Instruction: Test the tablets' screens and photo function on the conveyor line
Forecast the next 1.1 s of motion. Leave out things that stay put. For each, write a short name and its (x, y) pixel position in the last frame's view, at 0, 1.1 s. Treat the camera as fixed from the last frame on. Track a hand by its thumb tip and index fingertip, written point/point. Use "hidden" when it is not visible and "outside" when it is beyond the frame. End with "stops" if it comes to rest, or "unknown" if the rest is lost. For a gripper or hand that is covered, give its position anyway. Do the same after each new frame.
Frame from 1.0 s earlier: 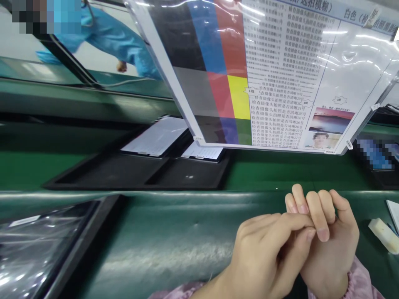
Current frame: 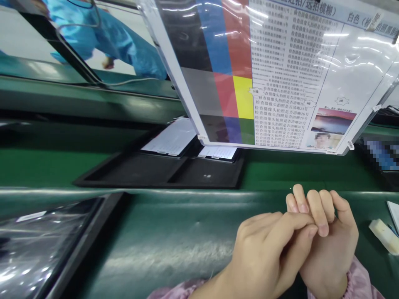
left hand: (305, 226)/(312, 234) (263, 259)/(233, 225)
right hand: (333, 191)/(332, 232) (284, 203)/(281, 207)

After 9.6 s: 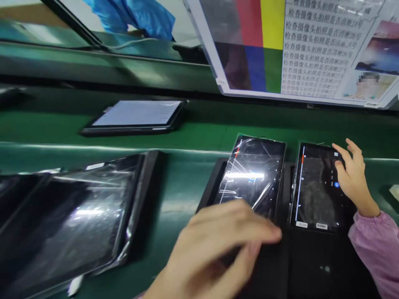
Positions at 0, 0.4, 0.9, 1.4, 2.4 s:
left hand: (258, 224)/(268, 233) (245, 167)/(244, 176) (224, 160)/(215, 171) (218, 151)/(211, 177) (223, 160)/(215, 154)
right hand: (339, 162)/(333, 147) (341, 163)/(333, 153) (342, 161)/(339, 152) (324, 170)/(316, 162) (314, 167)/(307, 157)

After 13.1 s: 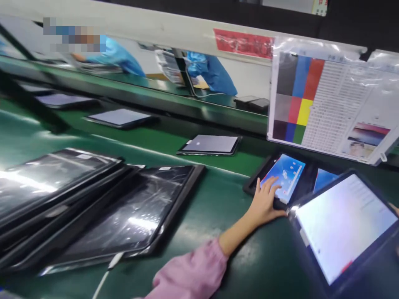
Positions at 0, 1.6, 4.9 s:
black plastic tray: (302, 184) (347, 182) (347, 182)
small tablet in wrinkled film: (282, 178) (339, 173) (339, 173)
large black tablet: (346, 226) (309, 277) (309, 277)
large black tablet: (210, 145) (210, 145) (307, 207)
left hand: (287, 214)/(281, 188) (289, 232)/(287, 204) (259, 236)/(268, 218)
right hand: (390, 207)/(382, 204) (364, 208)/(359, 201) (356, 226)/(356, 209)

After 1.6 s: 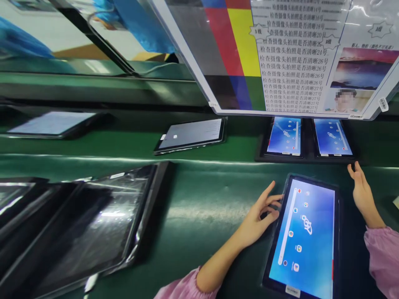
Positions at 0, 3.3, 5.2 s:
large black tablet: (191, 135) (296, 183) hidden
left hand: (278, 210)/(274, 182) (237, 231)/(250, 205) unknown
right hand: (357, 170)/(351, 162) (348, 193)/(349, 174) unknown

